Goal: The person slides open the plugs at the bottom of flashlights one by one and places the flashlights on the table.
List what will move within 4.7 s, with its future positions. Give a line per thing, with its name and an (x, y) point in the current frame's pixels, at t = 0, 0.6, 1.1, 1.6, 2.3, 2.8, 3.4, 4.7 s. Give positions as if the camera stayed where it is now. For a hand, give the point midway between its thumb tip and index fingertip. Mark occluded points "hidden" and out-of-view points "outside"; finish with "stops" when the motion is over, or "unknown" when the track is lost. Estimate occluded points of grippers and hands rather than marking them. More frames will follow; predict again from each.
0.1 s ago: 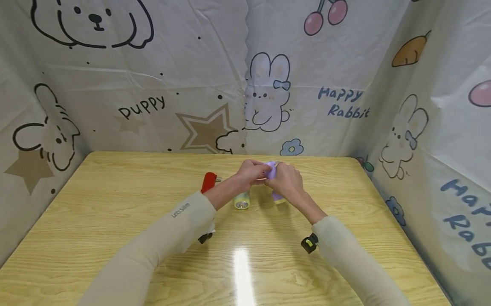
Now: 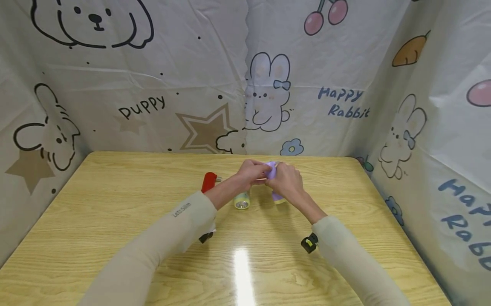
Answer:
left hand: (264, 167) (265, 171) (266, 171) (266, 174) (267, 175) (268, 177) stops

